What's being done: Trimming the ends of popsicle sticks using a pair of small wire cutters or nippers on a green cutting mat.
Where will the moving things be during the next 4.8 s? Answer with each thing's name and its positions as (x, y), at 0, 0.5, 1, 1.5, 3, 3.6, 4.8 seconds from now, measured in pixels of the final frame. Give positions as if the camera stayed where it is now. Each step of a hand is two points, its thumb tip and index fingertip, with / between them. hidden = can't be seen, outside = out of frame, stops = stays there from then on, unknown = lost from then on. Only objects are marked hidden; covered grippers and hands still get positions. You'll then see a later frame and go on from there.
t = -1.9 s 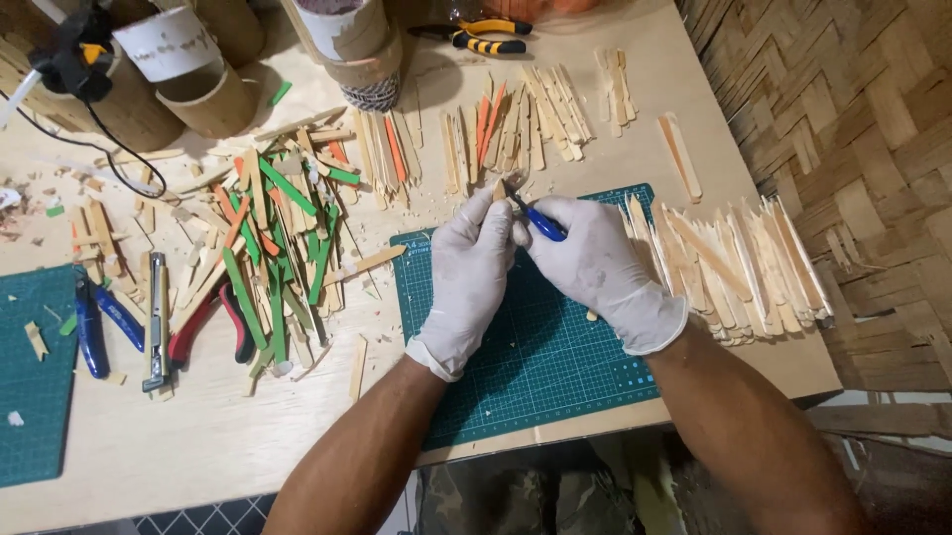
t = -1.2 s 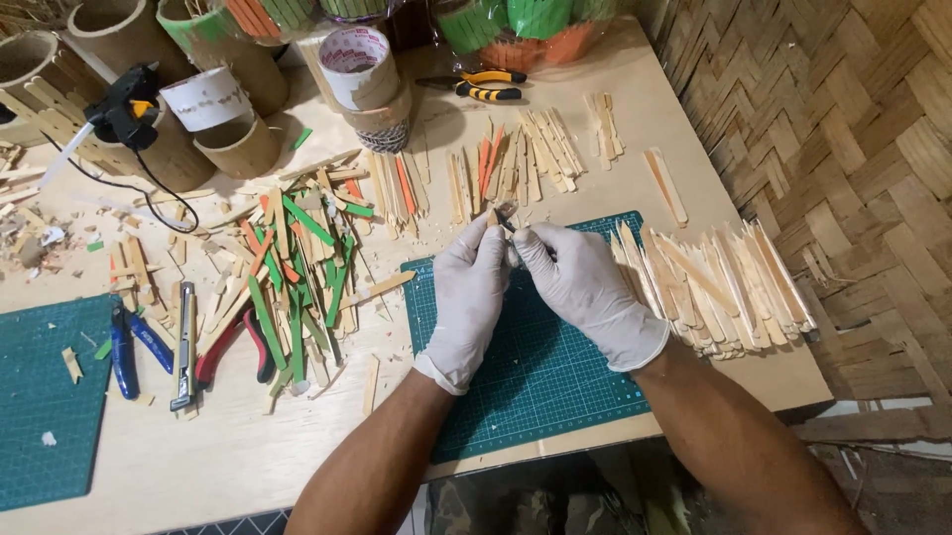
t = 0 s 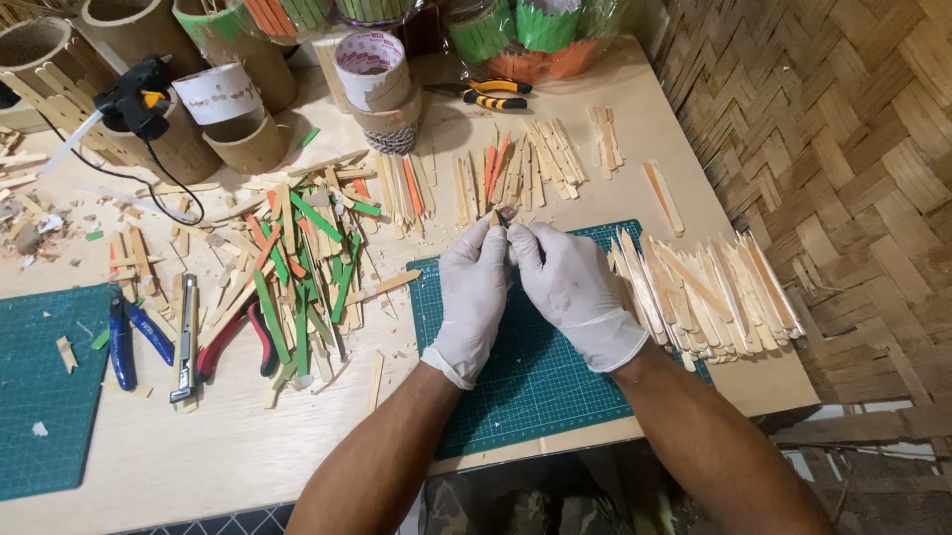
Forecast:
blue-handled nippers: (512, 229) (533, 241) (516, 226) (515, 226) (513, 232) (517, 236) hidden
left hand: (503, 226)/(510, 209) (501, 225)/(501, 214) (501, 227)/(504, 229) (509, 228)/(508, 228) (501, 226)/(503, 231) stops
right hand: (512, 219)/(525, 254) (511, 226)/(521, 248) (518, 222)/(521, 234) (523, 213)/(526, 253) (517, 215)/(530, 265) (521, 222)/(536, 267) (512, 212)/(526, 265)

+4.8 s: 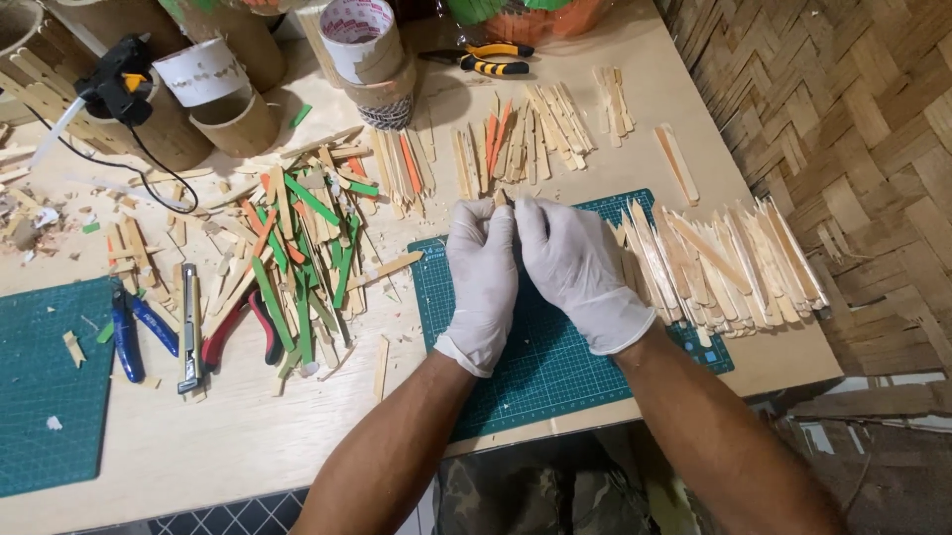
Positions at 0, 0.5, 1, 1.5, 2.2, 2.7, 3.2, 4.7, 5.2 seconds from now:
small stack of wooden popsicle sticks: (501, 199) (504, 201) (505, 203) (510, 203) (505, 193) (503, 193) (505, 196) (518, 199) (521, 198)
left hand: (501, 206)/(501, 215) (513, 208)/(513, 211) (510, 212)/(510, 212) (514, 213)/(513, 217) (514, 203)/(511, 201) (513, 202)/(510, 199) (514, 206)/(512, 202) (519, 210)/(522, 208) (523, 209)/(525, 209)
right hand: (512, 189)/(530, 245) (533, 191)/(532, 246) (535, 190)/(535, 250) (554, 188)/(543, 243) (543, 181)/(536, 236) (546, 183)/(537, 236) (537, 181)/(544, 242) (547, 177)/(547, 240) (550, 177)/(547, 244)

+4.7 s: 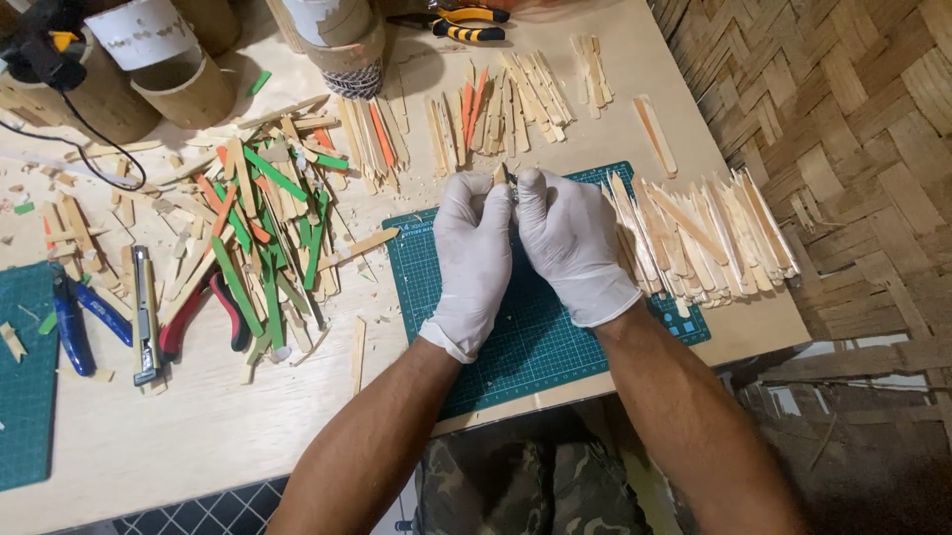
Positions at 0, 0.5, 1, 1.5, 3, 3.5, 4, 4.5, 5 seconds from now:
blue-handled nippers: (513, 186) (517, 185) (547, 178) (575, 166) (585, 154) (582, 159) (585, 160) (532, 189) (527, 192)
small stack of wooden popsicle sticks: (500, 177) (502, 176) (495, 171) (514, 177) (524, 190) (516, 181) (522, 180) (493, 172) (494, 173)
left hand: (500, 188)/(505, 186) (504, 187)/(507, 187) (506, 181)/(505, 178) (524, 184)/(525, 190) (522, 180)/(524, 193) (517, 181)/(513, 193) (529, 182)/(531, 187) (489, 179)/(495, 157) (489, 178)/(495, 157)
right hand: (531, 152)/(530, 220) (534, 153)/(529, 223) (566, 142)/(526, 185) (517, 171)/(523, 164) (528, 163)/(532, 165) (515, 173)/(529, 167) (520, 169)/(533, 170) (509, 177)/(520, 189) (521, 191)/(521, 187)

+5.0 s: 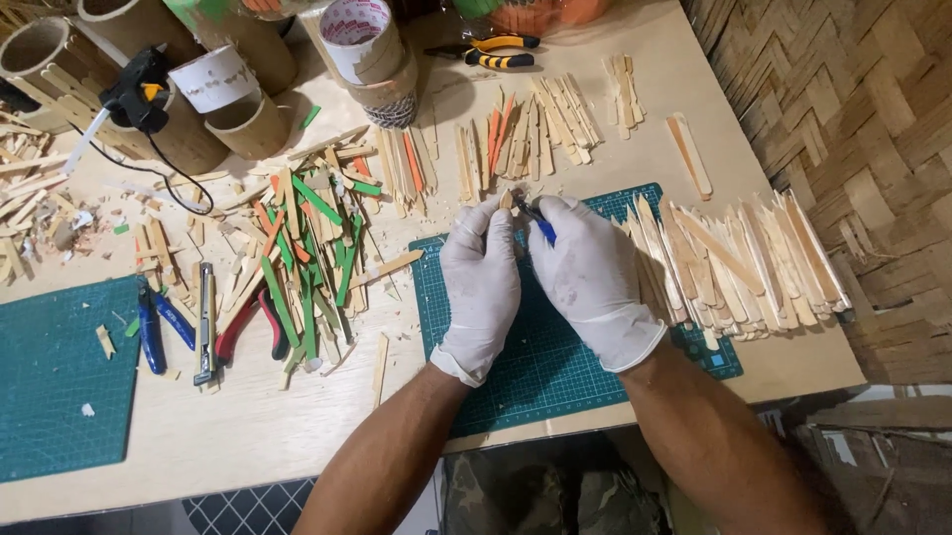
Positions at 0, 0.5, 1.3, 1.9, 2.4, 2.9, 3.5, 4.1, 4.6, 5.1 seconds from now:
blue-handled nippers: (538, 220) (535, 221) (528, 226) (531, 222) (597, 183) (596, 185) (581, 200) (531, 238) (521, 252) (522, 247)
small stack of wooden popsicle sticks: (506, 202) (506, 202) (504, 208) (499, 200) (540, 220) (534, 255) (533, 216) (442, 198) stops
left hand: (500, 207)/(507, 187) (505, 208)/(510, 191) (504, 214)/(506, 195) (499, 205)/(511, 190) (534, 211)/(533, 215) (541, 214)/(546, 222) (529, 215)/(551, 241) (412, 174)/(429, 193) (412, 178)/(426, 191) (409, 179)/(433, 187)
right hand: (532, 219)/(533, 215) (529, 222)/(533, 216) (525, 230)/(535, 226) (526, 220)/(533, 210) (539, 182)/(543, 180) (545, 193)/(548, 204) (531, 199)/(543, 198) (494, 247)/(499, 233) (483, 247)/(490, 241) (488, 250)/(493, 244)

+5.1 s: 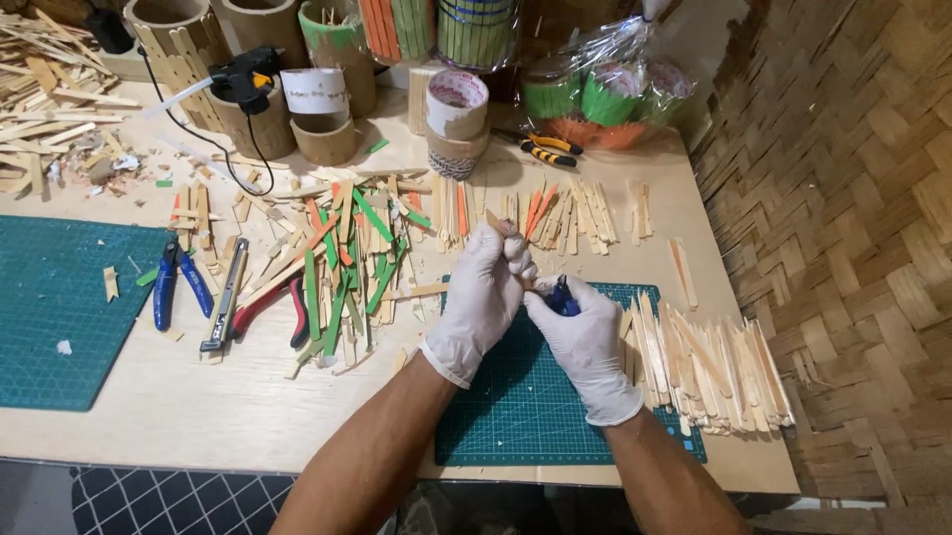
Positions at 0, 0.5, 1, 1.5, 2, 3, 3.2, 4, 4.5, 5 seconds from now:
blue-handled nippers: (561, 300) (569, 289) (574, 294) (584, 287) (589, 285) (584, 290) (585, 288) (591, 286) (590, 287) (615, 277)
small stack of wooden popsicle sticks: (506, 245) (518, 248) (538, 253) (530, 255) (542, 249) (531, 245) (531, 245) (537, 250) (541, 252) (546, 255)
left hand: (490, 217)/(507, 230) (498, 219)/(517, 231) (528, 232)/(548, 221) (530, 228)/(531, 229) (546, 239)/(551, 228) (535, 238)/(538, 227) (538, 239)/(537, 228) (541, 243)/(541, 234) (549, 247)/(544, 235) (562, 268)/(558, 256)
right hand: (529, 296)/(537, 291) (524, 301)/(529, 292) (546, 298)/(545, 296) (533, 292)/(544, 284) (540, 286)/(547, 288) (537, 290)/(551, 281) (539, 286)/(549, 282) (544, 284)/(552, 280) (548, 289)/(556, 285) (569, 274)/(577, 271)

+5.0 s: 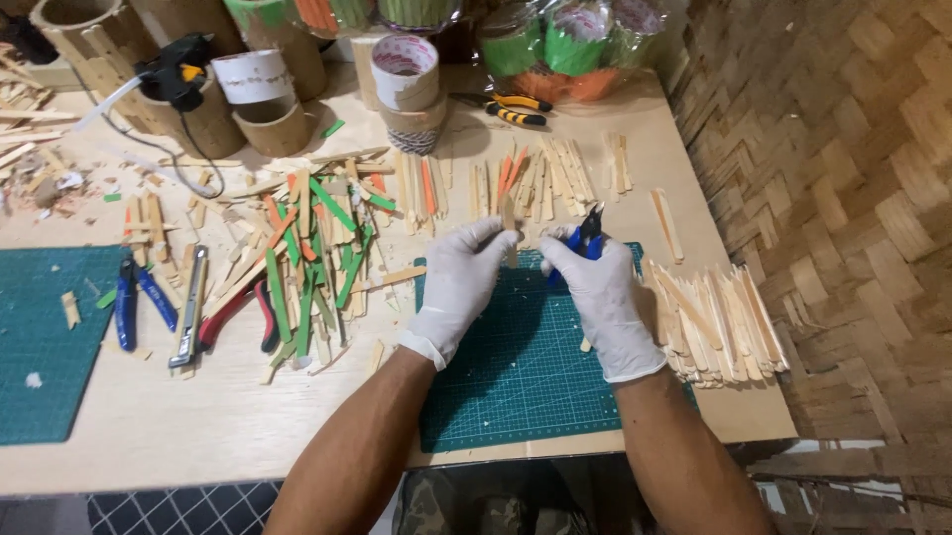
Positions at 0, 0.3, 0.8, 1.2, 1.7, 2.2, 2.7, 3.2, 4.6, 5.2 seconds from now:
blue-handled nippers: (583, 239) (587, 244) (589, 243) (596, 241) (600, 239) (599, 234) (598, 237) (603, 234) (618, 230) (621, 228)
small stack of wooden popsicle sticks: (509, 226) (539, 244) (541, 245) (544, 251) (548, 259) (543, 249) (545, 254) (550, 256) (557, 264) (557, 267)
left hand: (526, 238)/(522, 225) (548, 264)/(547, 253) (538, 265)/(544, 257) (540, 269)/(551, 260) (545, 273)/(558, 261) (544, 267)/(548, 255) (545, 267)/(550, 255) (548, 271)/(554, 257) (553, 287)/(561, 272) (549, 264)/(575, 280)
right hand: (535, 243)/(544, 239) (543, 233)/(549, 224) (543, 235)/(552, 227) (541, 236)/(548, 229) (552, 240)/(557, 232) (543, 240)/(554, 228) (547, 238)/(560, 232) (552, 235)/(560, 243) (563, 235)/(569, 237) (577, 225)/(584, 237)

